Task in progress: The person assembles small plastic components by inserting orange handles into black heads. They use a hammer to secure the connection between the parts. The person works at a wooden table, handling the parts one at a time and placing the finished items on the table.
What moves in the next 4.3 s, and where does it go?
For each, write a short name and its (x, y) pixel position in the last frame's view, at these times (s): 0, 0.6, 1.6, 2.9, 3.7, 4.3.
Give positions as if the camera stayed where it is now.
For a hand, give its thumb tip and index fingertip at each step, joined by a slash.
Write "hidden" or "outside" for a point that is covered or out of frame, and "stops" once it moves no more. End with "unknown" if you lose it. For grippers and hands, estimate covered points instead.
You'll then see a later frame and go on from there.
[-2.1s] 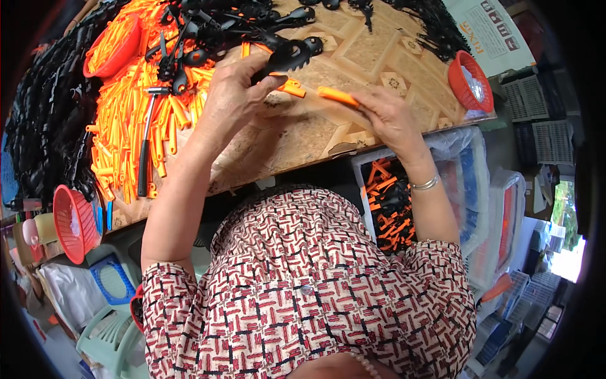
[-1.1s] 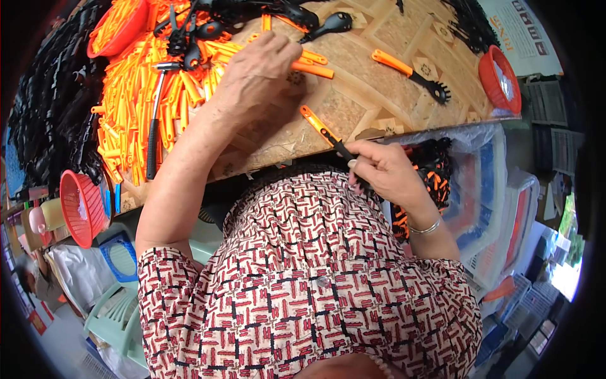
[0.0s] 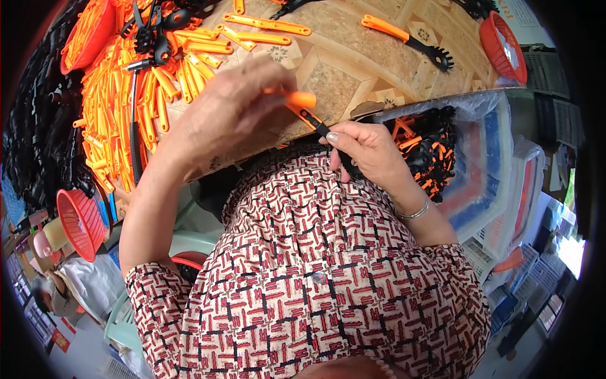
black pasta server with orange handle: (322, 129) (325, 131) (322, 123) hidden hidden (382, 42)
orange handle piece: (292, 98) (307, 119) (307, 107) hidden hidden (358, 28)
black pasta server head: (295, 4) (295, 4) (295, 4) outside (256, 44) (253, 140)
orange handle piece: hidden hidden hidden (249, 79) (242, 100) (244, 102)
left hand: (283, 100)/(287, 88) (300, 114)/(304, 106) (302, 98)/(307, 92) (234, 83)/(234, 71) (222, 105)/(219, 86) (202, 46)/(203, 33)
right hand: (327, 136)/(321, 146) (328, 135)/(323, 148) (332, 134)/(320, 112) outside (289, 29)/(278, 27) (277, 131)/(272, 120)

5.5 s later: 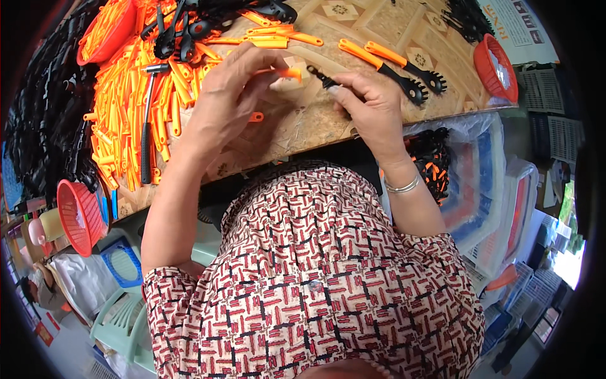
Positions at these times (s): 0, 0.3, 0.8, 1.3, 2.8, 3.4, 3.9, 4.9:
black pasta server head: (339, 88) (328, 100) (328, 107) (342, 95) (351, 87) (364, 85) stops
orange handle piece: (279, 73) (288, 94) (297, 102) (301, 90) (311, 79) (306, 72) stops
black pasta server head: hidden hidden hidden hidden (225, 97) (232, 93) (314, 95) (282, 111)
left hand: (277, 80)/(280, 68) (283, 100)/(288, 87) (293, 102)/(289, 94) (221, 62)/(228, 48) (233, 65)/(240, 47) (233, 93)/(224, 95) (192, 85)/(190, 77) (242, 118)/(248, 105)
right hand: (333, 88)/(327, 81) (314, 102)/(310, 93) (319, 108)/(314, 100) (342, 104)/(330, 83) (345, 93)/(343, 78) (296, 92)/(290, 73) (304, 88)/(297, 88) (280, 117)/(273, 114)

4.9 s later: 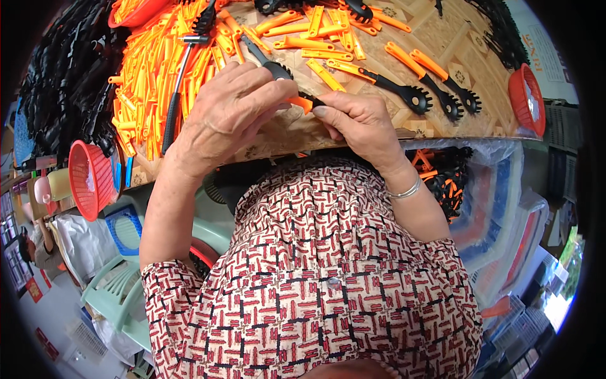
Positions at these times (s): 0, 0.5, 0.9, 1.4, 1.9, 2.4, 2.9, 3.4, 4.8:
black pasta server head: (320, 104) (322, 108) (314, 116) (418, 60) (433, 65) stops
orange handle piece: (295, 101) (300, 103) (296, 111) (382, 28) stops
black pasta server head: (271, 64) (271, 64) (271, 64) (274, 73) (316, 99) (341, 93) (330, 103) (317, 107) (320, 112)
orange handle piece: hidden hidden hidden hidden hidden (300, 35) (241, 36) (272, 73) (276, 98)
left hand: (279, 104)/(288, 91) (279, 107)/(291, 94) (277, 114)/(283, 106) (257, 65)/(272, 52) (289, 93)/(309, 68) (289, 43)/(297, 24) (253, 48)/(245, 31) (281, 79)/(269, 53) (275, 96)/(274, 88)
right hand: (316, 110)/(309, 106) (318, 116)/(309, 112) (317, 125)/(317, 118) (416, 69)/(421, 53) (315, 109)/(305, 81) (346, 79)/(323, 84) (324, 95)/(318, 93) (310, 108)/(302, 98) (310, 121)/(303, 114)

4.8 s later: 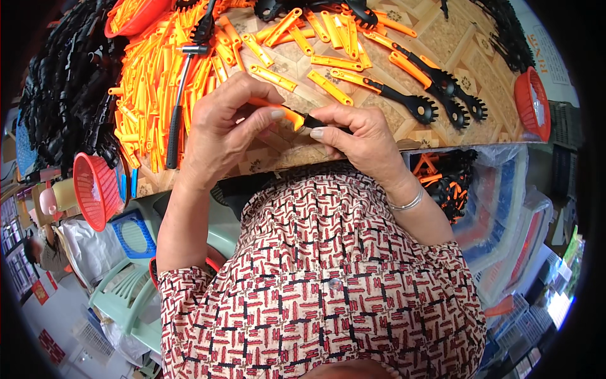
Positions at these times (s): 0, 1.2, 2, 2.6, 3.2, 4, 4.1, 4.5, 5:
small mallet with black grip: (178, 101) (178, 101) (178, 101) (178, 101) (178, 101) (185, 98) (187, 96) (183, 94) (314, 152)
black pasta server head: (324, 126) (330, 146) (345, 134) (346, 133) (366, 127) (381, 176) (381, 179) (379, 182) (373, 181)
orange handle piece: (279, 110) (292, 134) (297, 145) (313, 136) (320, 137) (353, 129) stops
orange handle piece: (274, 78) (274, 78) (288, 83) (310, 135) (315, 138) (353, 131) (359, 130) stops
left hand: (278, 108)/(277, 100) (279, 133)/(274, 122) (275, 81)/(289, 70) (298, 149)/(314, 135) (302, 156)/(314, 139) (176, 87)/(165, 88) (191, 96)/(175, 96) (188, 93)/(174, 99) (286, 164)/(305, 141)
right hand: (314, 132)/(306, 123) (316, 154)/(308, 141) (341, 146)/(339, 120) (335, 145)/(337, 123) (344, 151)/(334, 126) (362, 159)/(373, 149) (364, 160)/(374, 157) (364, 154)/(358, 166) (359, 154)/(350, 163)

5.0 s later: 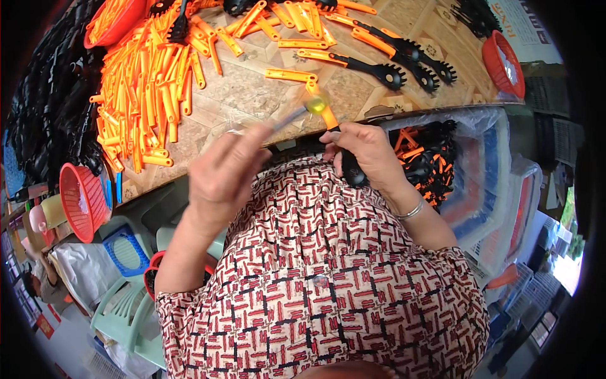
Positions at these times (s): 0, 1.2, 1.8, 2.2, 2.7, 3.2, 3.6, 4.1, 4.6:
small mallet with black grip: (275, 128) (249, 85) (278, 69) (296, 60) (281, 66) (282, 65) (274, 66) (285, 65) (304, 70)
black pasta server head: (379, 71) (368, 66) (365, 87) hidden hidden hidden (364, 92) (362, 123) (361, 145)
orange handle piece: (322, 57) (322, 56) (327, 79) (326, 81) (324, 83) (323, 86) (318, 87) (313, 87) (326, 97)
orange handle piece: (291, 75) (291, 75) (294, 76) (324, 75) (319, 69) (330, 73) (321, 81) (315, 84) (329, 97)
left hand: (254, 150)/(266, 121) (245, 107)/(240, 87) (277, 88)/(273, 76) (319, 85)/(317, 81) (309, 74)/(312, 73) (309, 63)/(304, 64) (296, 70)/(292, 72) (297, 76)/(284, 71) (309, 73)/(303, 62)
right hand: (330, 134)/(322, 145) (358, 72)/(357, 58) (354, 93)/(353, 84) (330, 94)/(337, 76) (321, 87)/(316, 66) (349, 75)/(341, 59) (351, 93)/(351, 79) (341, 97)/(341, 92) (349, 136)/(351, 137)

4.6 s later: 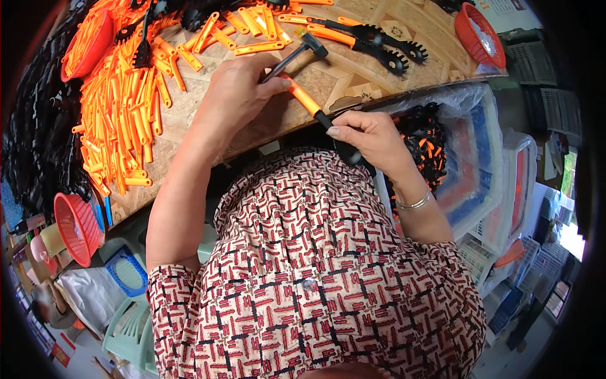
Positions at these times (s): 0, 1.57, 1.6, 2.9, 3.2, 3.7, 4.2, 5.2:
small mallet with black grip: (275, 73) (194, 100) (196, 96) (299, 83) (285, 59) (236, 88) (260, 86) (260, 66)
black pasta server with orange handle: (388, 40) (388, 40) (388, 40) (388, 40) (388, 40) (388, 40) (422, 78) (374, 117)
black pasta server with orange handle: (354, 44) (354, 44) (354, 44) (357, 112) (355, 112) hidden hidden hidden
orange handle piece: (331, 34) (331, 34) (331, 34) (343, 91) (338, 91) hidden hidden hidden
left hand: (282, 75)/(275, 66) (195, 117)/(189, 97) (196, 112)/(191, 94) (276, 110)/(296, 75) (262, 95)/(283, 56) (229, 111)/(227, 86) (251, 111)/(253, 86) (244, 96)/(245, 65)
right hand: (331, 134)/(333, 134) (419, 112)/(419, 109) (421, 99)/(422, 97) (347, 122)/(356, 123) (347, 123)/(354, 123) (429, 68)/(434, 61) (416, 94)/(417, 95) (362, 124)/(362, 139)

